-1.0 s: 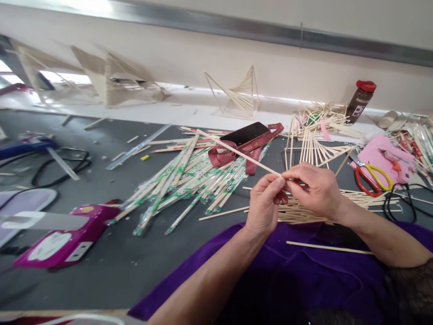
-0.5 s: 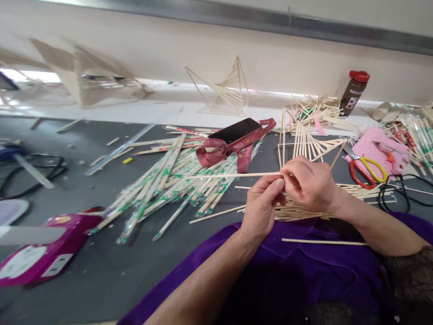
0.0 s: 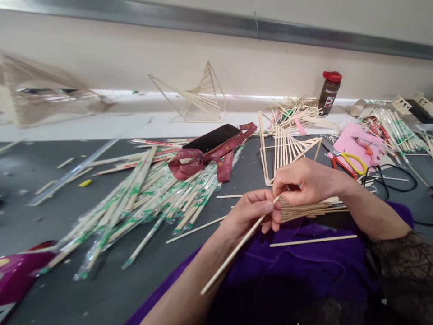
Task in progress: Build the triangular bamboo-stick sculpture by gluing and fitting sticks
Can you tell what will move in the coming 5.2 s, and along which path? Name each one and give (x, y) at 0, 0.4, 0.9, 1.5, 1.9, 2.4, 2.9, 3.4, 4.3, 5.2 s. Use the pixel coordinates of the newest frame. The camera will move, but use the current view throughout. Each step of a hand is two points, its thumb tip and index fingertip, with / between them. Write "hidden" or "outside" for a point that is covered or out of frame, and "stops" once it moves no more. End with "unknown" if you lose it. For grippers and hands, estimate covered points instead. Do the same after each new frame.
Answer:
bamboo stick: (242, 243) (259, 237) (261, 231) (263, 220) (262, 222) (262, 221) (263, 215) (265, 217) (226, 172) (251, 180)
scissors with red and yellow handles: (342, 160) (342, 160) (342, 160) (342, 160) (335, 157) (350, 130) (384, 65) (392, 27) (298, 175) (288, 185)
left hand: (276, 204)/(278, 208) (284, 206)/(281, 209) (284, 204)/(280, 205) (278, 195)/(274, 200) (280, 195)/(275, 198) (281, 195)/(276, 197) (279, 194)/(274, 197) (280, 195)/(275, 198) (236, 166)/(235, 164) (255, 183)/(251, 179)
right hand: (286, 192)/(277, 201) (284, 199)/(280, 205) (280, 198)/(275, 203) (344, 141)/(343, 149) (343, 167)/(343, 158) (352, 140)/(349, 129) (386, 94)/(358, 78) (384, 90)/(352, 51) (297, 200)/(287, 161) (284, 204)/(276, 169)

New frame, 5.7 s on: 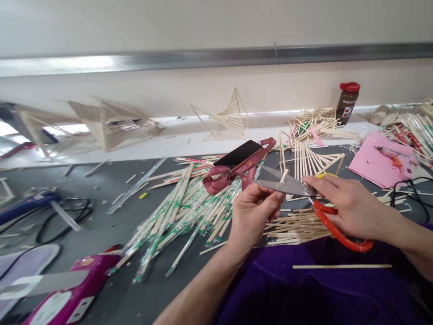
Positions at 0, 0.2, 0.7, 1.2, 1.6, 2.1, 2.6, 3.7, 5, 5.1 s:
bamboo stick: (278, 190) (276, 192) (272, 199) (284, 201) (281, 202) (279, 221) (273, 209) (277, 219) (274, 213) (275, 218)
scissors with red and yellow handles: (313, 196) (312, 196) (319, 197) (317, 205) (317, 202) (321, 204) (314, 201) (317, 205) stops
left hand: (285, 192)/(277, 194) (283, 194)/(278, 199) (279, 197)/(273, 205) (287, 207)/(286, 212) (286, 204)/(283, 211) (279, 211)/(284, 220) (280, 194)/(276, 194) (279, 206)/(278, 211) (281, 202)/(277, 205) (278, 206)/(275, 212)
right hand: (316, 205)/(302, 182) (316, 206)/(300, 184) (324, 206)/(306, 185) (310, 230)/(302, 189) (318, 212)/(303, 188) (329, 208)/(306, 192) (321, 205)/(307, 189) (325, 209)/(304, 194) (324, 205)/(309, 196) (326, 205)/(309, 198)

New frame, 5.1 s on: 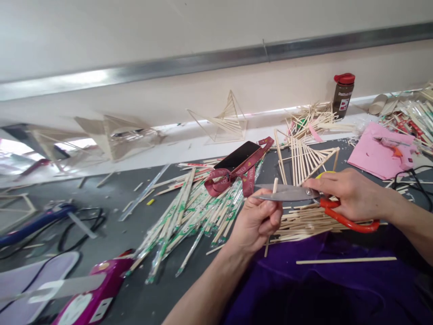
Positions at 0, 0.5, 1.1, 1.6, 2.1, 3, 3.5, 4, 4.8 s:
bamboo stick: (271, 215) (270, 209) (275, 229) (267, 254) (265, 257) hidden hidden hidden (266, 231)
scissors with red and yellow handles: (315, 197) (316, 192) (324, 199) (317, 214) (315, 218) (300, 210) (300, 210) (299, 211) (307, 211)
left hand: (273, 203)/(272, 209) (277, 197)/(279, 203) (266, 213)/(280, 211) (270, 210)/(283, 210) (275, 214)/(285, 212) unknown
right hand: (323, 200)/(306, 194) (326, 194)/(308, 186) (333, 202)/(313, 193) (325, 215)/(303, 205) (322, 218)/(303, 210) (307, 219)/(301, 206) (307, 220)/(303, 206) (309, 216)/(304, 206) (313, 212)/(304, 206)

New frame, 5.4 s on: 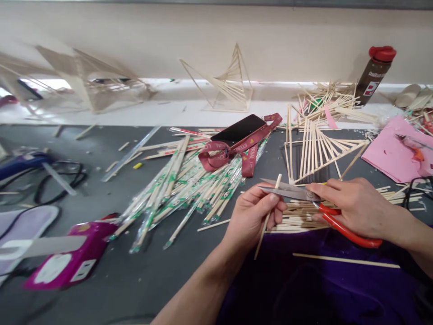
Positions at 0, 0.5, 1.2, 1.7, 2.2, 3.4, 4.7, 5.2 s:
bamboo stick: (268, 215) (269, 215) (278, 221) (274, 227) (274, 238) (275, 218) (274, 254) (273, 211)
scissors with red and yellow handles: (317, 200) (314, 204) (311, 213) (312, 210) (313, 214) (310, 211) (319, 217) (312, 207)
left hand: (279, 194)/(276, 194) (286, 191)/(281, 213) (291, 208)/(291, 227) (284, 210)/(287, 226) (277, 216)/(281, 236) (282, 207)/(273, 233) (280, 224)/(260, 251) (286, 201)/(277, 226)
right hand: (316, 212)/(306, 188) (310, 221)/(307, 193) (307, 245)/(297, 201) (320, 212)/(304, 203) (319, 209)/(304, 205) (313, 223)/(302, 201) (323, 210)/(305, 211) (318, 206)/(307, 201)

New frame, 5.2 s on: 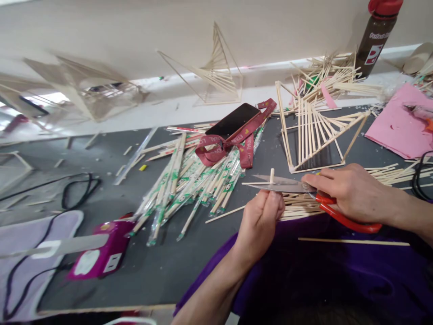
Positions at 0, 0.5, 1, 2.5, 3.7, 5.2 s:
bamboo stick: (271, 199) (274, 230) (271, 209) (281, 226) (280, 212) (272, 221)
scissors with red and yellow handles: (313, 191) (318, 196) (316, 188) (318, 203) (316, 192) (316, 194)
left hand: (283, 187)/(277, 213) (279, 206)/(260, 234) (284, 188)/(284, 203) (293, 211)/(278, 237) (288, 190)/(285, 204) (276, 195)/(275, 206)
right hand: (319, 190)/(307, 186) (324, 191)/(312, 196) (324, 186)/(313, 186) (326, 201)/(307, 198) (325, 191)/(311, 190) (321, 191)/(310, 194)

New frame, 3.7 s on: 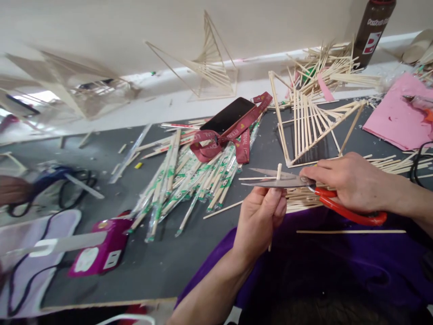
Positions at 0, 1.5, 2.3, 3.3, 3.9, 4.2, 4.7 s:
bamboo stick: (275, 206) (267, 214) (266, 201) (275, 209) (276, 220) (272, 220) (271, 211)
scissors with red and yellow handles: (313, 186) (312, 187) (313, 183) (313, 190) (314, 195) (313, 192) (313, 188)
left hand: (282, 183)/(280, 198) (270, 189)/(270, 200) (275, 182)/(268, 193) (286, 192)/(277, 201) (280, 206)/(281, 216) (274, 205)/(278, 217) (277, 183)/(278, 197)
right hand: (321, 184)/(308, 183) (318, 184)/(307, 188) (321, 180)/(309, 179) (319, 188)/(305, 186) (319, 195)/(301, 188) (321, 189)/(304, 187) (321, 186)/(310, 187)

